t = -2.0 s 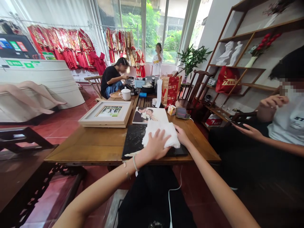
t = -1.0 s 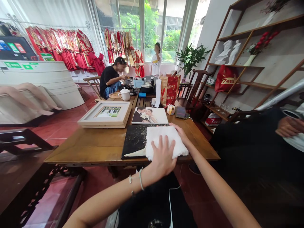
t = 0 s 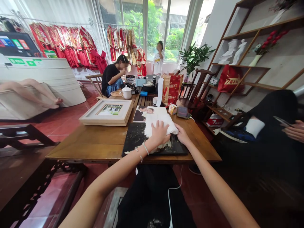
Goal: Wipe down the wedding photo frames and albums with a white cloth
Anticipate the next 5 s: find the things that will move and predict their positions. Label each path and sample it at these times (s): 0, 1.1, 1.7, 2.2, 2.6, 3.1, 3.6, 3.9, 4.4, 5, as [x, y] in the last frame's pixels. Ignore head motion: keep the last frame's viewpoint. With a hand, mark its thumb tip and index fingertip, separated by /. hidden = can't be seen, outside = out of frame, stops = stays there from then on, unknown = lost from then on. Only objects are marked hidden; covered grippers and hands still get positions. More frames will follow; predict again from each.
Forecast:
white cloth: [161, 125] [159, 127] [158, 136] [151, 124] [156, 148] [153, 127] [150, 132] [150, 149] [148, 123] [145, 151]
left hand: [170, 134]/[169, 125] [166, 139]/[168, 128] [166, 150]/[169, 137] [158, 133]/[161, 125] [164, 168]/[170, 149] [160, 137]/[162, 128] [156, 144]/[159, 133] [158, 170]/[163, 151] [156, 130]/[157, 122] [152, 171]/[160, 149]

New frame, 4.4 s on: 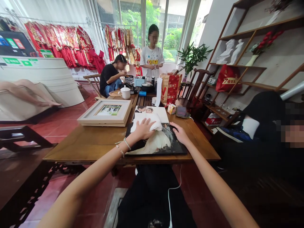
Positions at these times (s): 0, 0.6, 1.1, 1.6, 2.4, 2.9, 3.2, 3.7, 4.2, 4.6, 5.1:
white cloth: [146, 124] [144, 152] [142, 126] [142, 134] [141, 129] [138, 126] [133, 145] [136, 136] [137, 125] [132, 143] [135, 131]
left hand: [155, 131]/[156, 122] [151, 172]/[159, 150] [150, 134]/[152, 125] [148, 145]/[153, 132] [147, 140]/[152, 129] [144, 135]/[148, 126] [137, 162]/[147, 145] [143, 147]/[148, 134] [145, 133]/[147, 124] [138, 159]/[146, 142] [141, 144]/[146, 132]

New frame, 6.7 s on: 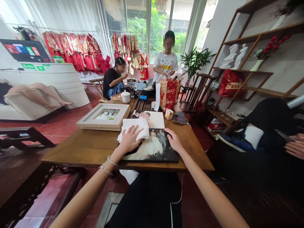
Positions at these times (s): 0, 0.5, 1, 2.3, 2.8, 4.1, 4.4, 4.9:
white cloth: [134, 130] [132, 152] [138, 138] [141, 135] [150, 156] [157, 153] [131, 155] [96, 148]
left hand: [142, 139]/[144, 130] [136, 169]/[144, 152] [145, 148]/[148, 136] [149, 145]/[152, 134] [157, 174]/[163, 155] [163, 172]/[171, 157] [128, 172]/[143, 159] [94, 162]/[105, 148]

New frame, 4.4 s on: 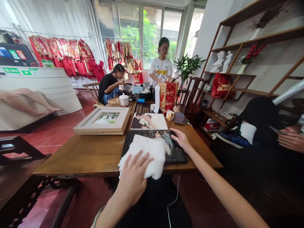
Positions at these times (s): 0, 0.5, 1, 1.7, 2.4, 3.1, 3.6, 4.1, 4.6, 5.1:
white cloth: [143, 156] [102, 153] [93, 154] stops
dark wedding photo plaque with white back and stand: [153, 146] [153, 146] [153, 146] [154, 144] [160, 132] [167, 139] [158, 144] [160, 144] [160, 145] [159, 146]
left hand: [141, 176]/[155, 160] [101, 169]/[112, 152] [129, 166]/[129, 150] [129, 147]/[121, 141] [135, 139]/[134, 131] [145, 145]/[142, 143] [140, 144]/[138, 143] [146, 154]/[131, 135] [145, 165]/[134, 135] [142, 166]/[132, 140]
right hand: [170, 136]/[169, 129] [170, 137]/[168, 131] [160, 158]/[158, 144] [157, 163]/[158, 146] [162, 144]/[156, 129] [186, 139]/[184, 135] [177, 129]/[175, 130] [176, 130]/[176, 128] [176, 131]/[176, 131] [172, 134]/[174, 135]

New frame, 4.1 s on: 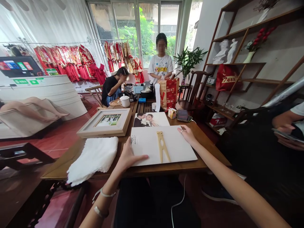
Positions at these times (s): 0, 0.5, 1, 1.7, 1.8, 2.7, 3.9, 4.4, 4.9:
white cloth: [95, 158] [95, 158] [95, 158] [95, 158] [95, 158] [99, 152] [141, 157] [141, 131] [142, 154]
left hand: [147, 156]/[131, 137] [146, 168]/[134, 136] [144, 169]/[133, 142] [142, 165]/[135, 143] [142, 165]/[134, 143] [97, 166]/[99, 157] [138, 175]/[153, 153] [148, 138]/[148, 131] [151, 167]/[154, 151]
right hand: [178, 129]/[178, 127] [178, 129]/[178, 129] [174, 133]/[176, 134] [174, 133]/[171, 128] [173, 135]/[171, 129] [173, 137]/[170, 131] stops

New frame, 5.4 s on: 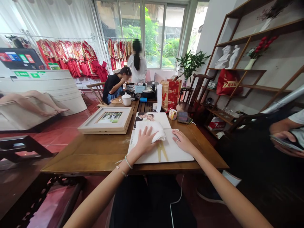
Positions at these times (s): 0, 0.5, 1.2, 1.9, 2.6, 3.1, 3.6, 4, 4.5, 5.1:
white cloth: [149, 133] [159, 157] [166, 135] [172, 151] [174, 152] [166, 136] [168, 148] [165, 141] [165, 146] [159, 134]
left hand: [159, 141]/[158, 132] [171, 174]/[172, 154] [176, 146]/[175, 135] [184, 166]/[184, 149] [187, 169]/[186, 149] [172, 146]/[175, 136] [174, 163]/[179, 149] [171, 151]/[174, 140] [170, 160]/[177, 146] [161, 142]/[168, 131]

